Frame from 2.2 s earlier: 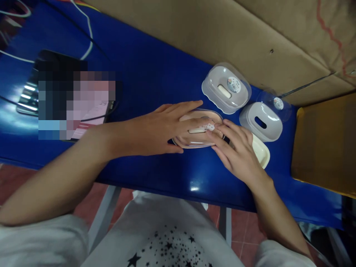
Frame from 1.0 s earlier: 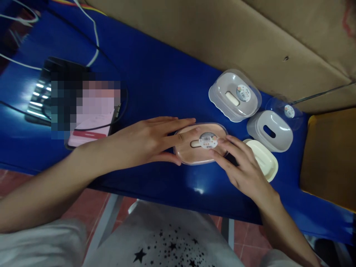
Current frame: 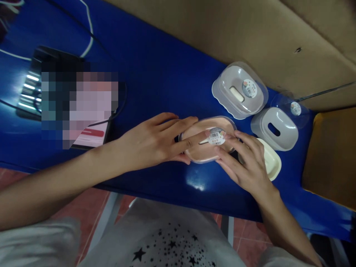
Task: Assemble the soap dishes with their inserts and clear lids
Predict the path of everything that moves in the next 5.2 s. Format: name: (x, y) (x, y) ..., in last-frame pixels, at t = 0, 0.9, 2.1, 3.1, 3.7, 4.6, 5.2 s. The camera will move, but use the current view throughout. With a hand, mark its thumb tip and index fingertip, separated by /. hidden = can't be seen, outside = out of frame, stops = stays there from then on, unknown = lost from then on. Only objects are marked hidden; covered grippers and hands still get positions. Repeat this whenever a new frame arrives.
peach slotted soap dish insert: (208, 139) (213, 143) (203, 132) (184, 95) stops
clear lid with sticker: (210, 137) (215, 142) (205, 132) (185, 89) stops
grey slotted soap dish insert: (275, 129) (275, 129) (275, 129) (253, 134) (259, 136) (217, 149) (220, 147)
cream soap dish base: (270, 159) (270, 159) (270, 159) (241, 178) (219, 154) hidden hidden
left hand: (189, 161)/(203, 140) (193, 162)/(211, 139) (187, 143)/(201, 121) (212, 188)/(225, 177) (198, 163)/(215, 145) (197, 158)/(213, 141) (197, 155)/(211, 139)
right hand: (222, 157)/(213, 149) (216, 163)/(223, 136) (213, 158)/(226, 129) (241, 157)/(242, 137) (253, 158)/(270, 129) (222, 170)/(216, 151) (244, 151)/(253, 124)

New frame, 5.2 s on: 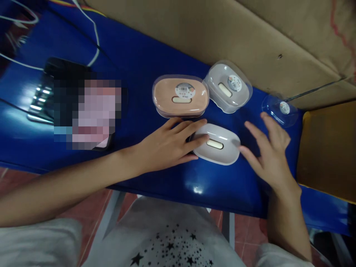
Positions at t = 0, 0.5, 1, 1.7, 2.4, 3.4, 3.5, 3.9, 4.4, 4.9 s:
grey slotted soap dish insert: (216, 145) (221, 150) (227, 148) (217, 148) (217, 147) (219, 138) (221, 135) (221, 139) (220, 147) (216, 146)
clear lid with sticker: (280, 111) (280, 111) (280, 111) (280, 111) (268, 119) (215, 138) (216, 134) (216, 142) (214, 142) (215, 136)
left hand: (195, 153)/(207, 138) (200, 155)/(210, 138) (210, 162)/(214, 140) (200, 163)/(204, 145) (197, 162)/(212, 136) (200, 155)/(218, 122) (200, 152)/(219, 120) (197, 157)/(214, 128) (198, 155)/(213, 127) (202, 155)/(213, 127)
right hand: (239, 148)/(245, 122) (254, 133)/(266, 113) (259, 133)/(269, 114) (253, 131)/(258, 117) (258, 132)/(278, 112) (210, 156)/(217, 131) (211, 154)/(218, 130) (211, 161)/(221, 137) (211, 158)/(219, 135) (210, 154)/(216, 132)

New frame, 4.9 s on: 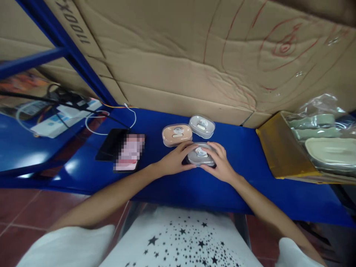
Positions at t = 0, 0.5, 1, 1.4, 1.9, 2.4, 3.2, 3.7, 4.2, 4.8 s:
grey slotted soap dish insert: (200, 155) (200, 161) (201, 162) (201, 161) (201, 162) (201, 162) (202, 162) stops
right hand: (202, 165)/(201, 149) (201, 165)/(201, 150) (201, 166)/(201, 152) (202, 166)/(200, 151) (202, 166)/(199, 151) (202, 166)/(199, 151) (202, 164)/(203, 148) (209, 157)/(210, 142) (213, 149)/(212, 141) (215, 149)/(212, 146)

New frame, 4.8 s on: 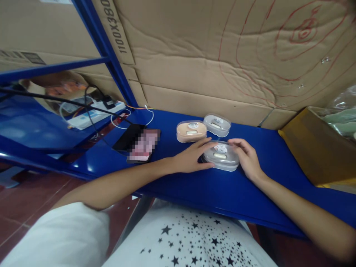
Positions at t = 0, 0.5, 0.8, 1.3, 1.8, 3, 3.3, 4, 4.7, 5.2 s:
peach slotted soap dish insert: (191, 132) (191, 132) (191, 132) (191, 132) (191, 132) (205, 145) (213, 167) (215, 168) (202, 143) (192, 141)
clear lid with sticker: (192, 128) (192, 128) (192, 128) (192, 128) (192, 128) (204, 140) (207, 139) (190, 128) stops
cream soap dish base: hidden hidden hidden hidden hidden hidden hidden (219, 182) (211, 171) (216, 173)
grey slotted soap dish insert: (221, 156) (219, 155) (218, 153) (222, 156) (221, 156) (254, 143) (250, 143) stops
clear lid with sticker: (221, 151) (219, 150) (219, 148) (223, 152) (222, 151) (254, 140) (250, 140) stops
left hand: (213, 168)/(217, 145) (210, 166)/(217, 146) (210, 163)/(216, 141) (213, 167)/(219, 141) (210, 165)/(217, 148) (202, 152)/(205, 137) (209, 149)/(206, 133) (212, 184)/(220, 169) (199, 153)/(203, 142) (210, 190)/(220, 174)
right hand: (232, 145)/(228, 142) (227, 150)/(223, 146) (221, 169)/(219, 142) (227, 172)/(224, 144) (226, 174)/(224, 143) (239, 159)/(236, 138) (231, 175)/(229, 149) (229, 182)/(218, 165) (226, 178)/(218, 158) (229, 169)/(222, 151)

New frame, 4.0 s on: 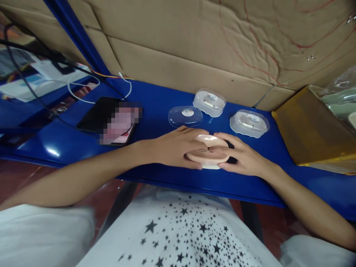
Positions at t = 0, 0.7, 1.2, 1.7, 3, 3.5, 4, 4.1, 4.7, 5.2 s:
peach slotted soap dish insert: (207, 151) (193, 123) (181, 120) stops
cream soap dish base: (209, 165) (202, 153) (207, 155) (202, 154) (189, 159) (187, 164) (176, 157) (175, 157) (164, 140) (164, 140)
clear lid with sticker: (250, 119) (250, 119) (250, 119) (250, 119) (250, 119) (250, 119) (250, 119) (250, 119) (261, 132) (252, 120)
grey slotted soap dish insert: (209, 104) (209, 104) (209, 104) (208, 106) (224, 137) (219, 120) stops
left hand: (202, 167)/(211, 152) (190, 134)/(194, 122) (200, 173)/(211, 157) (201, 156)/(204, 137) (199, 151)/(206, 147) (202, 161)/(207, 149) (200, 150)/(205, 145) (202, 158)/(205, 153) (200, 172)/(208, 157) (200, 169)/(207, 157)
right hand: (220, 164)/(210, 148) (217, 160)/(210, 140) (221, 151)/(215, 132) (210, 112)/(208, 98) (226, 154)/(219, 140) (226, 129)/(221, 123) (227, 131)/(218, 126) (229, 130)/(218, 127) (255, 143)/(250, 120) (252, 119)/(245, 115)

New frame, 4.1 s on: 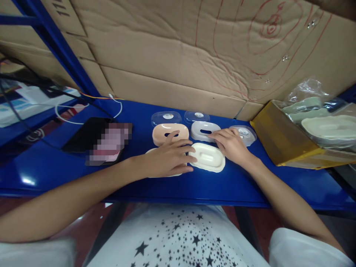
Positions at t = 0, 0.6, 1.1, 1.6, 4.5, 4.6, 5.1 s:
peach slotted soap dish insert: (170, 134) (170, 134) (170, 134) (170, 134) (177, 146) (178, 146) (183, 146)
cream soap dish base: (167, 170) (183, 160) stops
grey slotted soap dish insert: (244, 136) (244, 136) (244, 136) (237, 150) (233, 133) stops
clear lid with sticker: (244, 133) (240, 139) (232, 129) (230, 121) stops
left hand: (193, 169)/(196, 163) (192, 182)/(199, 166) (192, 179)/(197, 166) (191, 176)/(195, 166) (178, 158)/(187, 138) (175, 160)/(187, 139) (177, 158)/(189, 144)
right hand: (215, 140)/(206, 138) (239, 150)/(232, 129) (234, 128)/(228, 126) (231, 152)/(231, 147) (199, 163)/(189, 147) (199, 163)/(189, 147) (202, 159)/(189, 148)

